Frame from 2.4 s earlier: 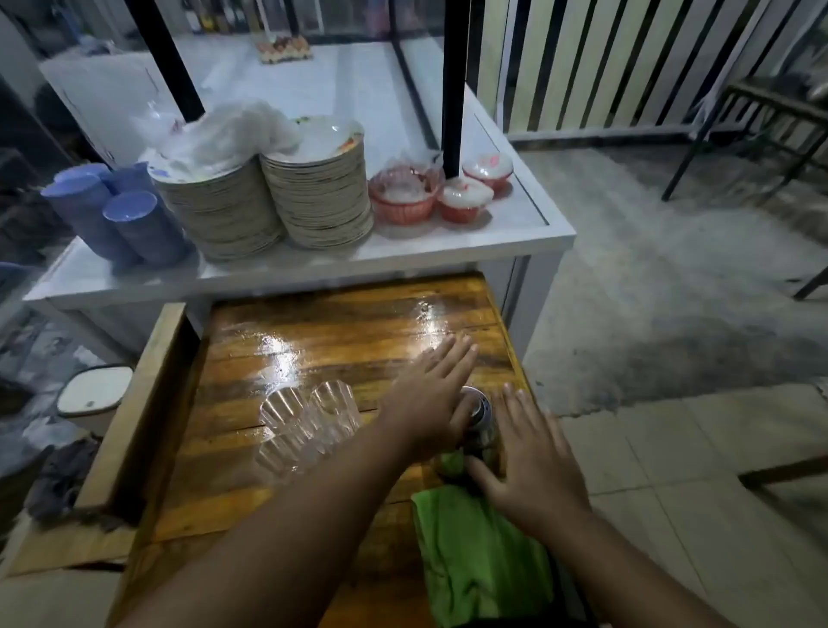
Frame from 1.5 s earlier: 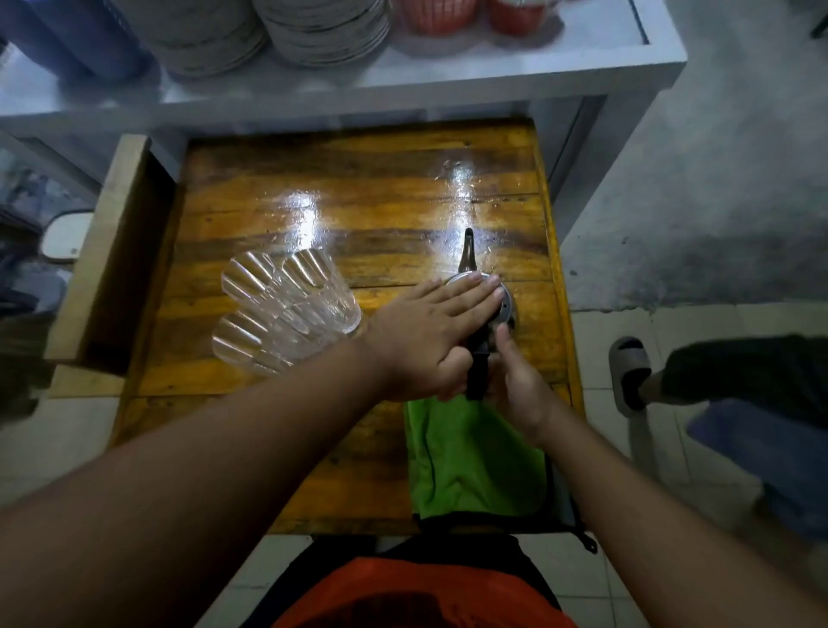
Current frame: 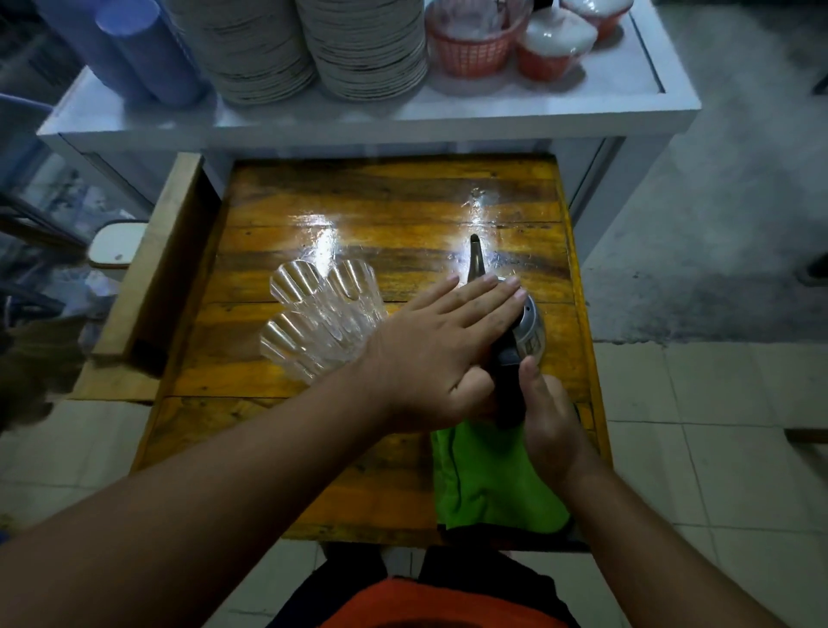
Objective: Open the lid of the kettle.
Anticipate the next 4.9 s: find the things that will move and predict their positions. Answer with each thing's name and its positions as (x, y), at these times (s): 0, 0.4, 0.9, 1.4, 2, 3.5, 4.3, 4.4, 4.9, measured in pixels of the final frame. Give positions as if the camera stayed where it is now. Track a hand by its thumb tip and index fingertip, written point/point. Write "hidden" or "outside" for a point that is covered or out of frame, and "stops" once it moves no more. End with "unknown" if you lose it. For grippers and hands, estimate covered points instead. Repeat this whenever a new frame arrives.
stainless steel kettle with black handle: (515, 350) (422, 419) (277, 481) (253, 478) (203, 485) (160, 496) (148, 500) (152, 501) (201, 495)
left hand: (487, 361)/(518, 288) (385, 418)/(444, 327) (237, 508)/(298, 401) (218, 477)/(277, 387) (186, 479)/(257, 376) (169, 460)/(240, 360) (143, 472)/(237, 363) (145, 476)/(238, 366) (156, 510)/(252, 397)
right hand: (523, 345)/(466, 353) (436, 425)/(380, 429) (300, 497)/(251, 588) (269, 474)/(238, 566) (216, 456)/(206, 567) (187, 444)/(162, 567) (179, 446)/(163, 571) (184, 448)/(171, 572) (242, 484)/(221, 591)

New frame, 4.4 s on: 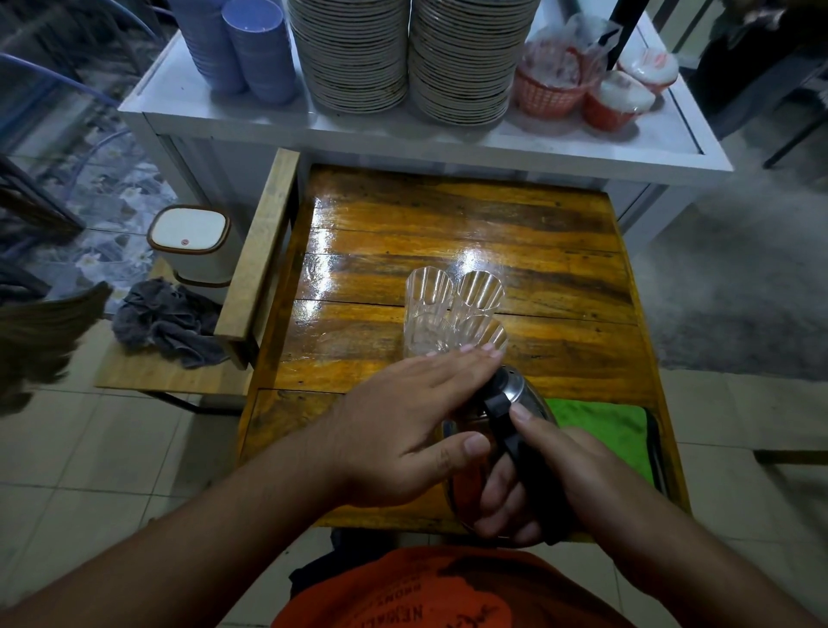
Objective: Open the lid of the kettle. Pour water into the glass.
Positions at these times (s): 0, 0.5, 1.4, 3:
stainless steel kettle with black handle: (492, 451) (505, 451) (509, 414) (478, 372)
left hand: (488, 428)/(496, 346) (497, 458)/(506, 373) (510, 414)/(521, 323) (483, 205)/(502, 246)
right hand: (515, 407)/(488, 516) (527, 444)/(494, 541) (525, 398)/(489, 492) (490, 274)/(468, 376)

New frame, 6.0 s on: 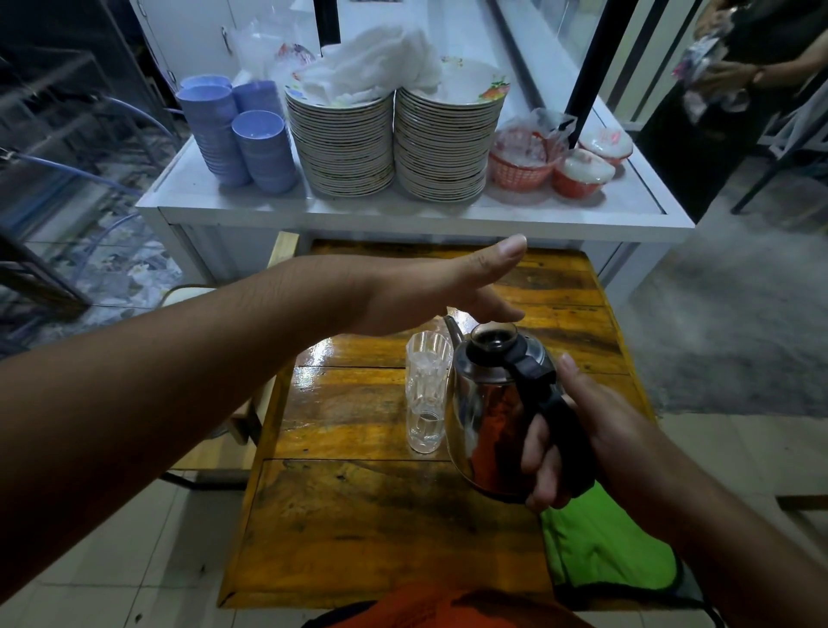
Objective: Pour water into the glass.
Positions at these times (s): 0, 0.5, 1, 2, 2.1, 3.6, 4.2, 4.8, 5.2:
stainless steel kettle with black handle: (505, 414) (527, 417) (565, 489) (585, 473) (586, 471) (592, 467) (598, 471) (594, 479) (588, 481)
right hand: (560, 353)/(523, 466) (595, 368)/(557, 476) (602, 436)/(594, 555) (578, 374)/(581, 481) (575, 371)/(580, 477) (569, 360)/(574, 461) (580, 361)/(578, 461) (631, 400)/(612, 512) (646, 425)/(608, 526)

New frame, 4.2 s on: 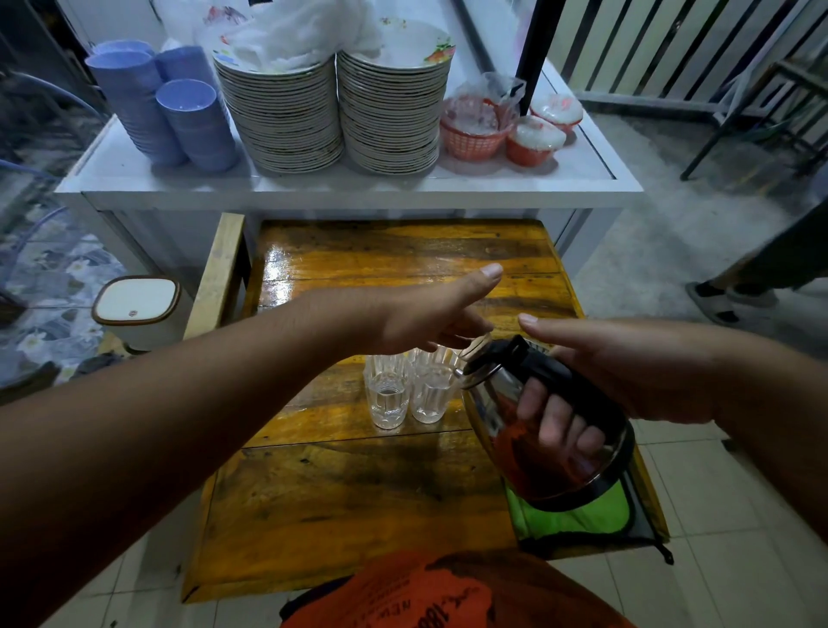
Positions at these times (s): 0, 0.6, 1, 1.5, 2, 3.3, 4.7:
stainless steel kettle with black handle: (538, 425) (541, 434) (539, 437) (542, 385) (540, 329) (518, 295) (516, 290)
left hand: (493, 265)/(492, 323) (520, 271)/(513, 334) (535, 275)/(522, 346) (520, 218)/(511, 299) (469, 203)/(477, 269) (419, 201)/(441, 256) (411, 211)/(452, 261)
right hand: (518, 318)/(521, 417) (569, 354)/(556, 464) (586, 377)/(555, 477) (571, 304)/(550, 404) (513, 255)/(534, 324) (464, 248)/(506, 286) (452, 249)/(499, 285)

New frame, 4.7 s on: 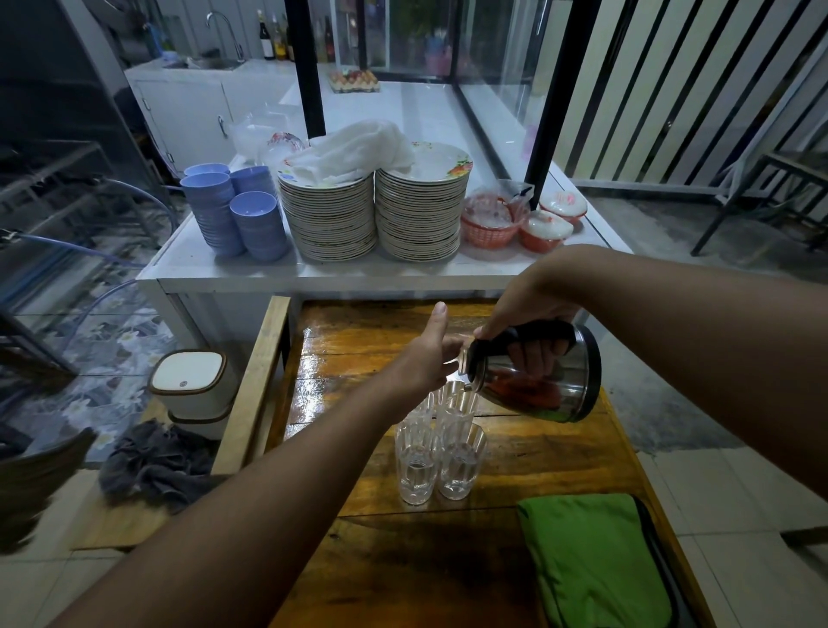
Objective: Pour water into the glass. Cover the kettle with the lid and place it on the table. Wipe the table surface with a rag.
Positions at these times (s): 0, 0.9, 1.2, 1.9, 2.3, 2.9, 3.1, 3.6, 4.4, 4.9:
stainless steel kettle with black handle: (536, 373) (534, 376) (536, 377) (555, 402) (559, 416) (573, 447) (581, 449) (575, 441) stops
green rag with dark trim: (600, 562) (600, 562) (600, 562) (600, 562) (600, 562) (600, 562) (600, 562) (600, 562) (582, 578) (564, 545)
left hand: (444, 306)/(478, 345) (441, 310)/(469, 347) (445, 309)/(474, 345) (492, 310)/(502, 350) (570, 324)/(552, 352) (619, 422)/(605, 391) (612, 454)/(609, 407) (607, 497)/(588, 437) (496, 586)/(469, 528) (492, 587)/(467, 529)
right hand: (478, 336)/(520, 367) (478, 341)/(517, 370) (479, 339)/(520, 371) (546, 348)/(567, 400) (590, 370)/(583, 418) (622, 413)/(581, 452) (628, 423)/(580, 460) (649, 503)/(628, 506) (536, 602)/(530, 536) (517, 549)/(518, 497)

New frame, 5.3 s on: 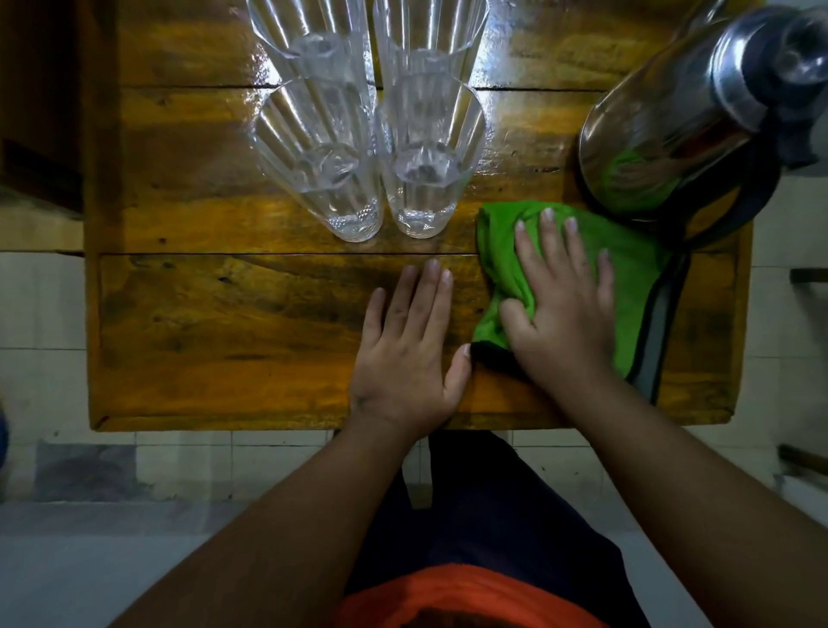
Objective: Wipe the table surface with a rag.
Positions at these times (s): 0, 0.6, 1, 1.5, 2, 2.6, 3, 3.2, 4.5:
green rag with dark trim: (580, 295) (562, 305) (531, 361) (477, 371) (409, 373) (352, 344) (369, 364) (360, 330) (443, 365)
left hand: (460, 343)/(436, 275) (445, 350)/(441, 280) (344, 341)/(311, 274) (336, 339)/(306, 273) (266, 341)/(216, 277) (234, 340)/(208, 277) (236, 339)/(210, 278) (234, 338)/(207, 278) (323, 314)/(302, 251)
right hand: (510, 302)/(525, 225) (482, 302)/(511, 234) (448, 372)/(469, 301) (394, 383)/(405, 312) (329, 404)/(327, 331) (269, 364)/(269, 294) (292, 389)/(290, 319) (277, 333)/(283, 263) (379, 388)/(381, 318)

